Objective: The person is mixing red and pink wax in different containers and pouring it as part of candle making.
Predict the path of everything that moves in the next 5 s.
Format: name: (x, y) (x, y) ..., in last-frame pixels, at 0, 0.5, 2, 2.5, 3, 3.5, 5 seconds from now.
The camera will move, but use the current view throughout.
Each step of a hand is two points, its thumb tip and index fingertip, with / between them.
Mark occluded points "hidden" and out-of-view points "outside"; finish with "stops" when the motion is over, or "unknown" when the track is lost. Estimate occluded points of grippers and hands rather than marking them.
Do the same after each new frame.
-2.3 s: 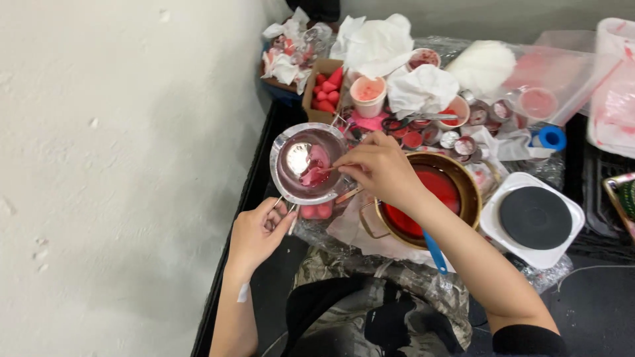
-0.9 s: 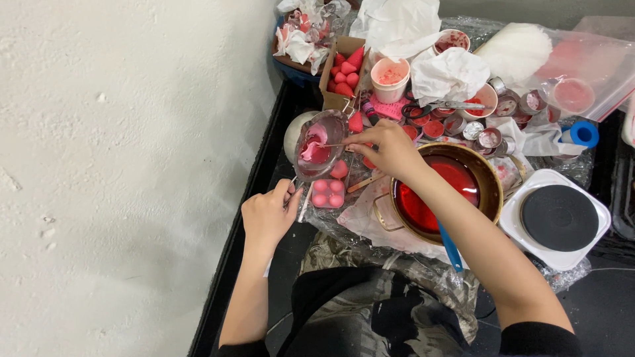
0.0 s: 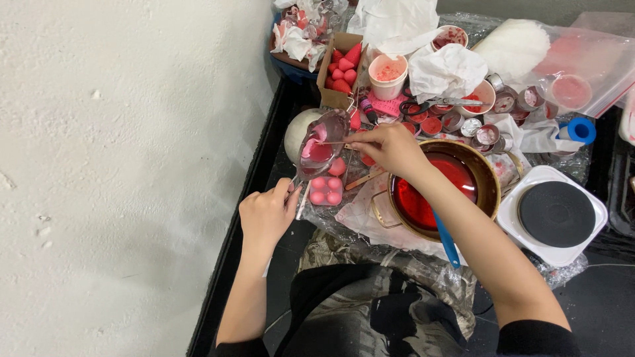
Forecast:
small steel melting bowl with wire handle: (322, 145) (324, 145) (322, 143) (318, 142) (304, 153) (302, 162) (304, 162)
wooden stirring stick: (336, 143) (337, 143) (336, 140) (334, 139) (322, 151) (318, 158) (321, 157)
left hand: (299, 186)/(288, 190) (299, 187)/(288, 189) (296, 185)/(285, 188) (293, 186)/(283, 189) (281, 199)/(271, 201) (278, 206)/(267, 211) (281, 206)/(269, 212)
right hand: (354, 148)/(348, 139) (353, 147)/(347, 139) (353, 144)/(346, 134) (353, 144)/(346, 134) (343, 157)/(334, 147) (338, 163)/(328, 154) (342, 161)/(332, 152)

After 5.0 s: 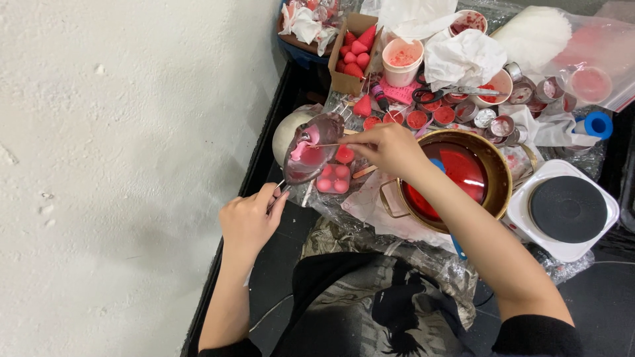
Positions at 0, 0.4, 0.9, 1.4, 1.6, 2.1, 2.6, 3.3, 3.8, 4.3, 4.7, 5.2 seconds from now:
small steel melting bowl with wire handle: (314, 149) (332, 150) (334, 150) (331, 151) (331, 152) (332, 161) (333, 168) (334, 166) (334, 167) (334, 167) (332, 164) (313, 164)
wooden stirring stick: (330, 145) (350, 145) (350, 145) (348, 147) (348, 147) (350, 157) (351, 160) (350, 160) (350, 160) (350, 160) (348, 159) (332, 159)
left hand: (286, 192)/(274, 197) (301, 190)/(291, 190) (302, 190)/(291, 191) (300, 191)/(289, 193) (300, 192)/(289, 193) (300, 202)/(289, 202) (301, 205)/(291, 204) (301, 204)/(290, 205) (302, 206)/(290, 207) (301, 206)/(289, 207) (300, 203)/(289, 205) (286, 205)/(274, 208)
right hand: (353, 150)/(343, 140) (370, 152)/(362, 142) (372, 154)/(361, 142) (370, 153)/(360, 143) (368, 152)/(359, 143) (370, 163)/(359, 155) (370, 167)/(361, 158) (371, 166)/(359, 157) (370, 166)/(359, 158) (370, 167)/(359, 158) (370, 167)/(357, 157) (349, 165)/(341, 158)

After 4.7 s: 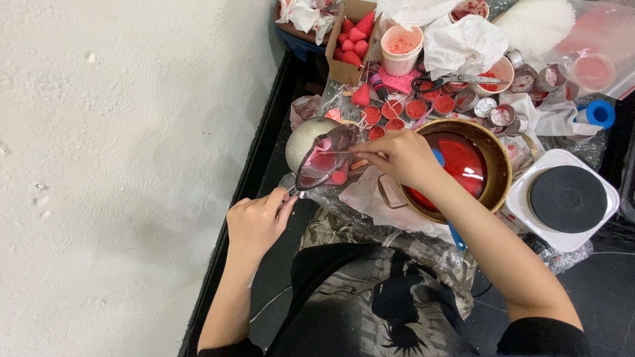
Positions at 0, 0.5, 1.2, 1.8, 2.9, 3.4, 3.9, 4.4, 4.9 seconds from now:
small steel melting bowl with wire handle: (326, 157) (308, 156) (309, 160) (310, 160) (321, 133) (428, 149) (517, 177) (517, 159) (502, 156)
wooden stirring stick: (343, 152) (327, 151) (326, 153) (326, 153) (353, 131) (487, 163) (572, 221) (557, 198) (557, 191)
left hand: (295, 196)/(283, 198) (280, 198)/(268, 201) (278, 200)/(267, 202) (279, 200)/(268, 201) (294, 185)/(281, 187) (381, 195)/(367, 189) (451, 210)/(436, 203) (456, 194)/(441, 188) (443, 189)/(428, 183)
right hand: (366, 159)/(353, 149) (345, 158)/(336, 150) (343, 160)/(334, 152) (344, 160)/(333, 151) (372, 135)/(364, 124) (506, 172)/(507, 159) (605, 246)/(609, 238) (589, 223)/(588, 213) (586, 227)/(585, 207)

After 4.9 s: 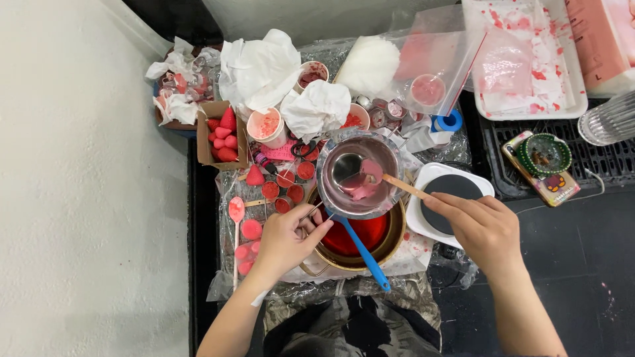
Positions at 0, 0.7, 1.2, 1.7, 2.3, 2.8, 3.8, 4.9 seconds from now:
small steel melting bowl with wire handle: (360, 175) (350, 177) (353, 178) (331, 167) (254, 47) (320, 125) (275, 73) (275, 66)
wooden stirring stick: (409, 188) (436, 206) (402, 200) (432, 196) (387, 186) (391, 167) (398, 147) (370, 159)
left hand: (329, 225)/(315, 225) (322, 227)/(311, 227) (324, 229)/(311, 230) (305, 223)/(295, 224) (264, 101)/(256, 99) (282, 185)/(273, 178) (264, 126)/(250, 135) (237, 102)/(240, 78)
right hand: (443, 208)/(431, 196) (470, 224)/(458, 216) (431, 207)/(423, 200) (467, 207)/(460, 199) (419, 205)/(415, 192) (424, 185)/(416, 179) (426, 170)/(424, 161) (393, 178)/(389, 165)

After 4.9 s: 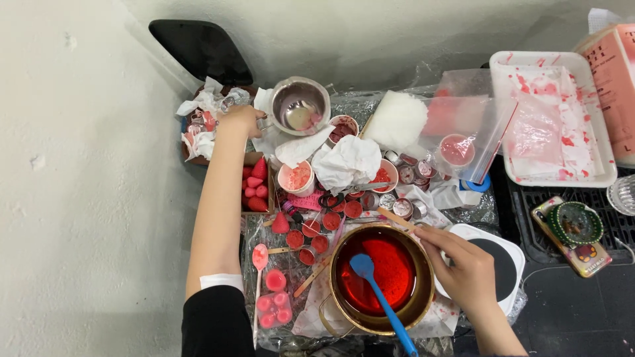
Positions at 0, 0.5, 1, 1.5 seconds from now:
small steel melting bowl with wire handle: (300, 106) (301, 107) (296, 124) (296, 124)
wooden stirring stick: (400, 220) (369, 237) (312, 244) (319, 284)
left hand: (259, 138)/(264, 115) (252, 123)/(266, 101) (287, 268)/(285, 249) outside/(335, 341)
right hand: (423, 243)/(420, 229) (392, 248)/(391, 234) (327, 259)/(324, 249) (356, 282)/(353, 276)

